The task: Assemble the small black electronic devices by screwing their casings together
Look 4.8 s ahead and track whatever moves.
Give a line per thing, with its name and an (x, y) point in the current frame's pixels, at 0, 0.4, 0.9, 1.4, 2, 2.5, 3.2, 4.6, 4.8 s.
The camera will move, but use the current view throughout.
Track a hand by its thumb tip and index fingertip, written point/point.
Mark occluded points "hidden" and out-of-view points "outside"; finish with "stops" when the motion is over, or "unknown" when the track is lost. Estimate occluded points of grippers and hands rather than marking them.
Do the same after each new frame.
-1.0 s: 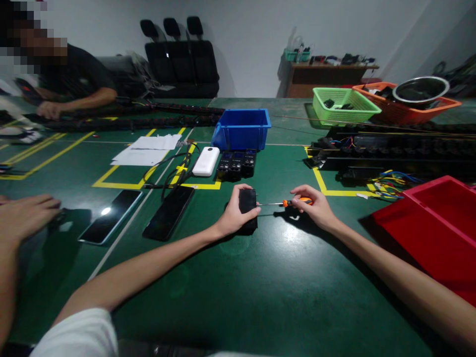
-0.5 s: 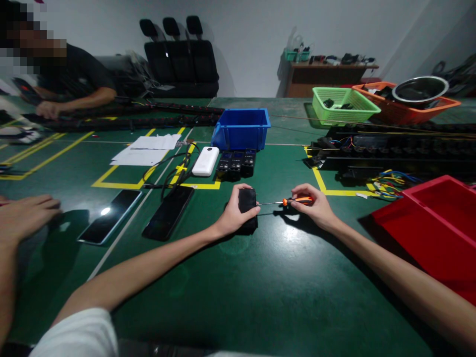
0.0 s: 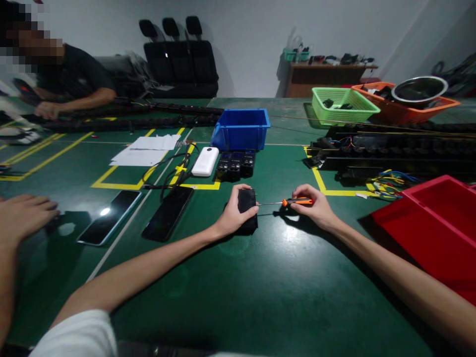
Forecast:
right hand: (291, 206)/(296, 197) (290, 203)/(289, 199) (290, 207)/(293, 200) (290, 205)/(293, 201) (292, 201)/(294, 197) (291, 207)/(291, 203) stops

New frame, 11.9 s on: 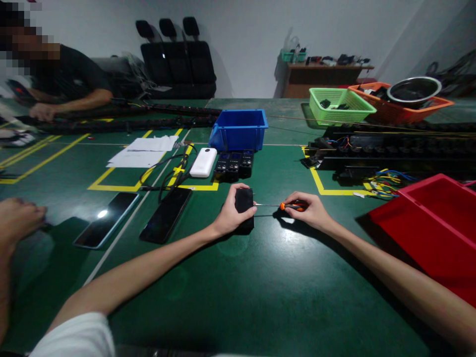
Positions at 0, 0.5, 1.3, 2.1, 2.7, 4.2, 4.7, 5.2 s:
orange-handled screwdriver: (284, 206) (284, 206) (283, 206) (283, 205) (284, 203) (286, 198) (289, 198) (290, 198)
small black electronic device: (245, 206) (245, 206) (244, 206) (244, 206) (245, 206) (246, 206) (221, 190) (205, 198)
left hand: (257, 210)/(248, 190) (257, 210)/(248, 190) (257, 209)/(248, 190) (257, 209)/(248, 190) (257, 209)/(248, 190) (258, 208)/(251, 191) (227, 204)/(228, 186) (221, 189)/(211, 175)

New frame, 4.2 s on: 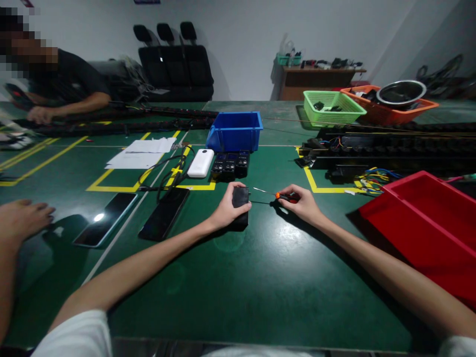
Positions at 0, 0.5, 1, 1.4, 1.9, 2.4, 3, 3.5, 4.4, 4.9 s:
orange-handled screwdriver: (279, 195) (282, 195) (283, 195) (283, 196) (283, 194) (282, 194) (282, 195) (282, 196) (277, 211) (300, 183)
small black electronic device: (240, 203) (217, 189) (202, 197) (200, 198) (200, 198) (200, 195) (199, 190) (212, 178) (216, 173) (219, 171)
black device casing: (242, 164) (242, 164) (242, 164) (242, 164) (242, 164) (246, 167) (254, 167) (254, 167) (259, 164) (269, 196)
left hand: (252, 205)/(245, 189) (223, 201)/(224, 185) (218, 188)/(208, 175) (219, 178)/(206, 169) (238, 184)/(240, 152) (250, 180)/(251, 155) (195, 207)/(211, 171) (215, 193)/(219, 166) (263, 179)/(262, 149) (275, 215)/(271, 175)
right hand: (280, 201)/(281, 197) (283, 201)/(283, 197) (283, 201)/(283, 197) (284, 201)/(283, 197) (284, 200)/(283, 197) (284, 200)/(282, 196) (283, 200)/(283, 197) (283, 200)/(282, 197) (281, 215)/(277, 211) (300, 191)/(301, 183)

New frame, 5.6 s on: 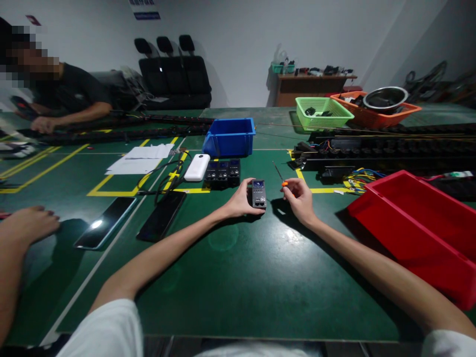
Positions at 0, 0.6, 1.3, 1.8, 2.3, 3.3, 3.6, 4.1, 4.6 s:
orange-handled screwdriver: (284, 183) (284, 183) (286, 182) (280, 185) (284, 186) (281, 187) (279, 188) (277, 189) (275, 195)
black device casing: (258, 194) (263, 201) (263, 203) (263, 206) (263, 208) (236, 200) (238, 206) hidden hidden
left hand: (264, 213)/(258, 181) (268, 221)/(263, 186) (267, 224)/(263, 187) (267, 225)/(264, 189) (266, 227)/(263, 191) (243, 219)/(241, 183) (243, 225)/(243, 189) (268, 228)/(270, 191) (263, 228)/(264, 195)
right hand: (284, 188)/(286, 183) (283, 188)/(286, 184) (284, 187)/(286, 181) (279, 189)/(287, 185) (282, 188)/(288, 184) (278, 186)/(275, 185) (274, 188)/(273, 188) (272, 191)/(271, 191) (270, 196)/(269, 198)

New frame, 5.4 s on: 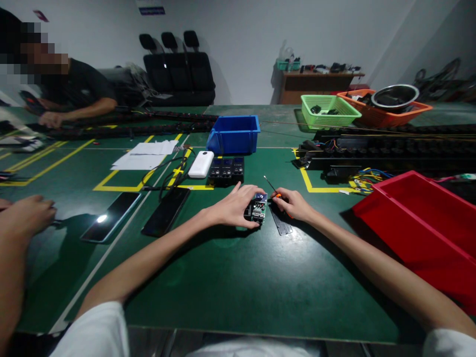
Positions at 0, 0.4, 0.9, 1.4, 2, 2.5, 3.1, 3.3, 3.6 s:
orange-handled screwdriver: (277, 193) (279, 192) (286, 187) (284, 188) (283, 189) (286, 187) (282, 191) (278, 192) (278, 192)
flat black base plate: (281, 220) (281, 220) (280, 213) (279, 209) (277, 211) stops
left hand: (258, 226)/(267, 195) (264, 229)/(268, 196) (258, 229)/(257, 190) (258, 226)/(260, 194) (255, 223)/(264, 210) (253, 220)/(263, 202) (254, 220)/(262, 201) (254, 218)/(257, 195) (249, 204)/(250, 186)
right hand: (275, 198)/(271, 199) (276, 196)/(273, 197) (281, 191)/(279, 193) (280, 191)/(278, 192) stops

